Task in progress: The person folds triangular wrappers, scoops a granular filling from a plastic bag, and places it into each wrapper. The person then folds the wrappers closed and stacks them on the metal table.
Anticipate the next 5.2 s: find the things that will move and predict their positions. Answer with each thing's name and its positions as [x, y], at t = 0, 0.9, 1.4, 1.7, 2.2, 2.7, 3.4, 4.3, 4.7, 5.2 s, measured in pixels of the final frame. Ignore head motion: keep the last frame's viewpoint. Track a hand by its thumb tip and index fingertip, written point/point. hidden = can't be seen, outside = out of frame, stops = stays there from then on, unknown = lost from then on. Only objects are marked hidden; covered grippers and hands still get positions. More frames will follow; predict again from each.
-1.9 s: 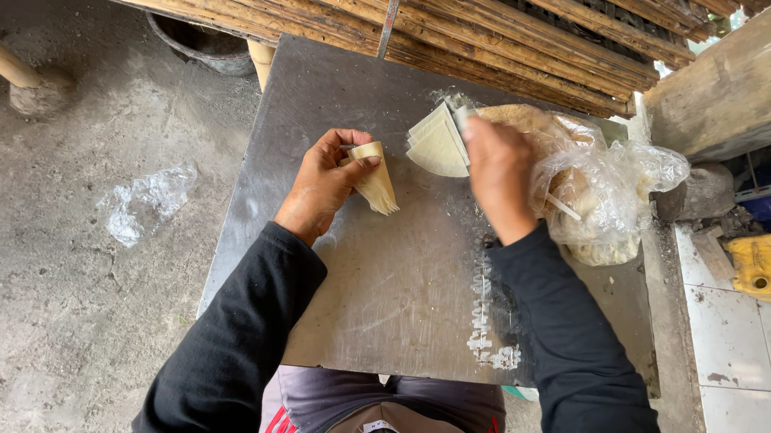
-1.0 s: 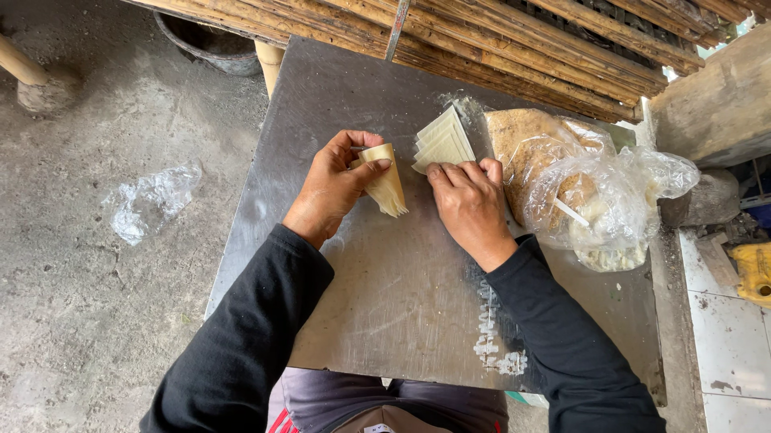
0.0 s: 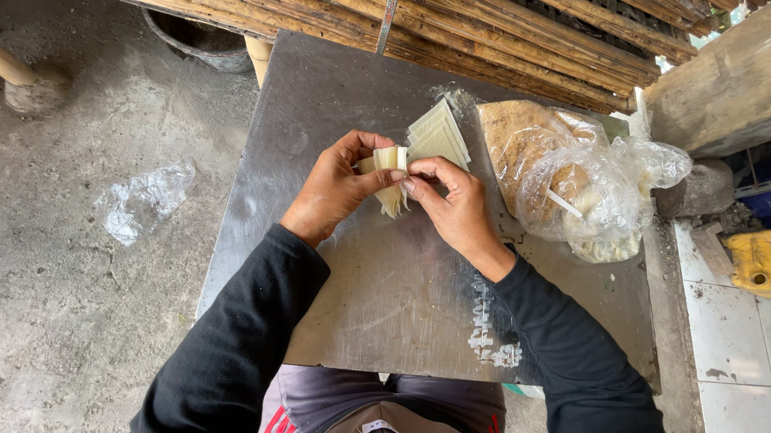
bunch of pale triangular wrappers: [389, 178] [380, 173] [378, 172] [379, 173] [386, 181] [393, 191] [373, 180] [396, 183] [403, 191] [399, 193]
pale triangular wrapper: [401, 160] [499, 128] [433, 155] [431, 160] [430, 152] hidden hidden hidden hidden hidden
left hand: [399, 176]/[391, 149] [380, 160]/[374, 141] [378, 159]/[372, 141] [380, 161]/[375, 141] [391, 170]/[385, 148] [397, 174]/[390, 155] [380, 161]/[372, 144] [397, 173]/[395, 151] [408, 189]/[406, 159] [402, 184]/[400, 161]
right hand: [407, 181]/[406, 172] [515, 110]/[511, 113] [431, 185]/[425, 172] [427, 191]/[418, 179] [411, 188]/[413, 168] [437, 172]/[433, 165] [435, 175]/[437, 166] [420, 198]/[425, 177] [417, 198]/[417, 180] [409, 207]/[408, 184]

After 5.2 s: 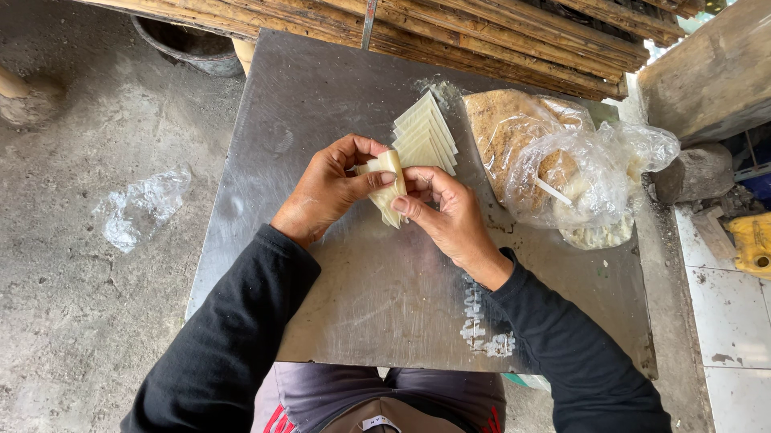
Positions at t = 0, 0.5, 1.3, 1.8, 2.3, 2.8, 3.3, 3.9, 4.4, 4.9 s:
bunch of pale triangular wrappers: [387, 188] [386, 189] [361, 179] [360, 178] [365, 181] [386, 191] [384, 196] [361, 172] [359, 173] [369, 179]
pale triangular wrapper: hidden [402, 170] [498, 139] [419, 167] [418, 174] hidden hidden hidden hidden hidden
pale triangular wrapper: hidden hidden hidden hidden hidden hidden [425, 181] [458, 153] [415, 181] [414, 187]
left hand: [389, 178]/[387, 156] [389, 175]/[384, 155] [364, 156]/[360, 141] [364, 155]/[359, 141] [366, 157]/[363, 145] [386, 179]/[388, 156] [383, 183]/[386, 161] [354, 152]/[355, 133] [356, 153]/[357, 133] [369, 161]/[369, 141]
right hand: [397, 202]/[396, 178] [402, 195]/[399, 174] [513, 123]/[510, 118] [419, 197]/[412, 180] [414, 205]/[409, 191] [403, 201]/[406, 174] [435, 176]/[431, 171] [466, 157]/[462, 146] [414, 213]/[404, 197] [405, 203]/[408, 182]

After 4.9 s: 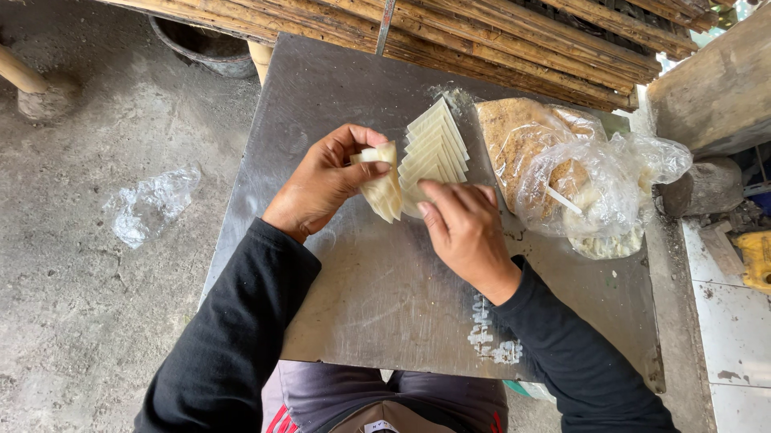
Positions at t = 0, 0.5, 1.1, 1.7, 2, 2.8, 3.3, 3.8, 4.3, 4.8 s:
bunch of pale triangular wrappers: [381, 182] [403, 208] [363, 166] [366, 161] [364, 162] [367, 165] [369, 166] [410, 186] [411, 202] [360, 159]
pale triangular wrapper: hidden [427, 180] [497, 156] [429, 192] [428, 198] [432, 195] [431, 200] [436, 220] stops
pale triangular wrapper: hidden hidden hidden hidden hidden hidden hidden hidden [445, 190] [500, 180]
left hand: [381, 163]/[383, 143] [408, 197]/[410, 172] [363, 137]/[358, 121] [365, 142]/[359, 121] [365, 143]/[359, 123] [366, 145]/[362, 126] [368, 147]/[363, 127] [405, 181]/[407, 151] [417, 202]/[421, 171] [357, 139]/[353, 122]
right hand: [416, 207]/[420, 186] [428, 202]/[419, 190] [504, 151]/[500, 145] [434, 224]/[426, 208] [448, 201]/[448, 186] [433, 220]/[431, 206] [429, 229]/[424, 215] [424, 217]/[433, 186] [431, 207]/[431, 187] [501, 174]/[498, 168]

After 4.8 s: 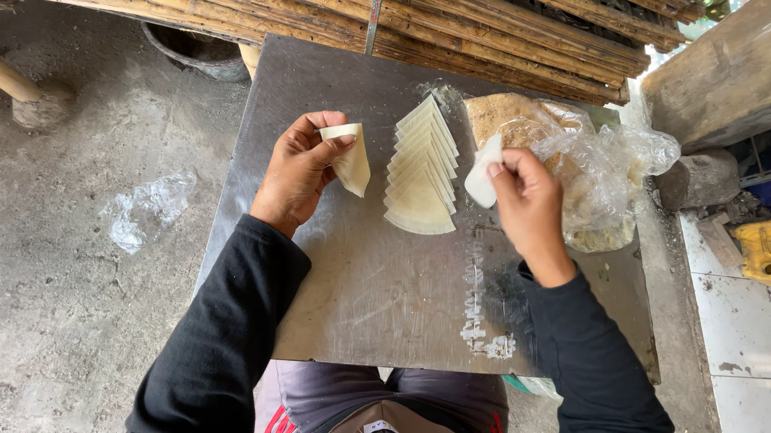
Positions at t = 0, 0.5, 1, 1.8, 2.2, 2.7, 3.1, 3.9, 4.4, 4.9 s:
bunch of pale triangular wrappers: [349, 158] [350, 160] [354, 163] [411, 199] [407, 207] [406, 206] [377, 172] [364, 163] [374, 167] [415, 200]
pale triangular wrapper: [484, 172] [417, 200] [416, 207] [415, 230] [415, 230] [415, 230] [415, 230] hidden hidden hidden
pale triangular wrapper: hidden hidden hidden hidden hidden [443, 197] [493, 179] [420, 216] [421, 235] [421, 235]
left hand: [345, 137]/[341, 121] [347, 140]/[345, 123] [351, 141]/[348, 125] [414, 205]/[418, 167] [419, 208]/[418, 176] [409, 203]/[415, 175] [371, 155]/[369, 135] [362, 145]/[360, 127] [372, 153]/[370, 134] [421, 207]/[422, 174]
right hand: [490, 169]/[487, 163] [421, 238]/[414, 223] [412, 248]/[410, 235] [419, 232]/[429, 188] [415, 228]/[419, 201] [445, 205]/[435, 197] [516, 176]/[513, 167] [421, 249]/[413, 232] [409, 258]/[410, 235] [418, 226]/[426, 194]

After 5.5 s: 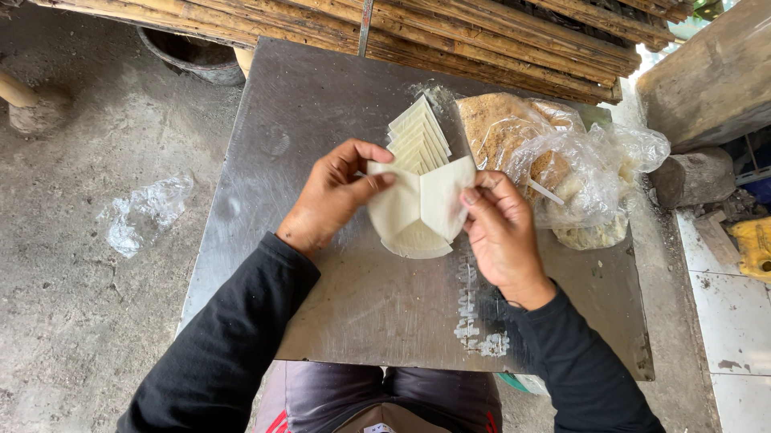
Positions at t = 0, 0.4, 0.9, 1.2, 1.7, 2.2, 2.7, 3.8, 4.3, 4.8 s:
bunch of pale triangular wrappers: [392, 200] [369, 176] hidden hidden hidden hidden hidden hidden hidden hidden
pale triangular wrapper: [446, 196] [474, 177] [411, 233] [410, 226] [409, 235] [409, 252] [409, 252] hidden hidden hidden
pale triangular wrapper: hidden hidden [346, 169] [346, 167] [347, 169] [400, 194] [420, 222] [410, 244] [411, 245] [417, 255]
left hand: [390, 179]/[391, 159] [357, 149]/[356, 136] [343, 140]/[337, 125] [343, 139]/[335, 124] [345, 142]/[339, 126] [389, 167]/[393, 165] [401, 177]/[398, 164] [390, 256]/[394, 179] [401, 251]/[390, 176] [391, 259]/[387, 180]
right hand: [470, 194]/[468, 186] [507, 176]/[503, 165] [422, 226]/[420, 213] [412, 261]/[403, 244] [409, 271]/[401, 257] [396, 241]/[420, 195] [432, 211]/[427, 205] [410, 282]/[402, 267] [390, 306]/[394, 271] [391, 313]/[393, 272]

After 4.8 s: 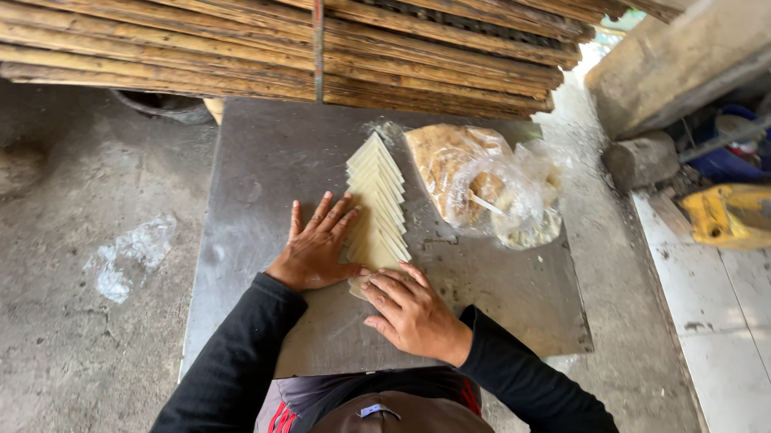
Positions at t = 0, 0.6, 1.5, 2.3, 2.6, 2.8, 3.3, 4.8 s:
clear plastic bag of white filling: [526, 198] [526, 198] [529, 204] [522, 209] [523, 214] [524, 212] [520, 212] [526, 212]
right hand: [369, 323]/[366, 287] [562, 242]/[549, 217] [548, 195]/[547, 192] [538, 220]/[536, 205] [532, 189]/[531, 176] [538, 183]/[547, 176] [541, 226]/[534, 203] [535, 253]/[529, 247]

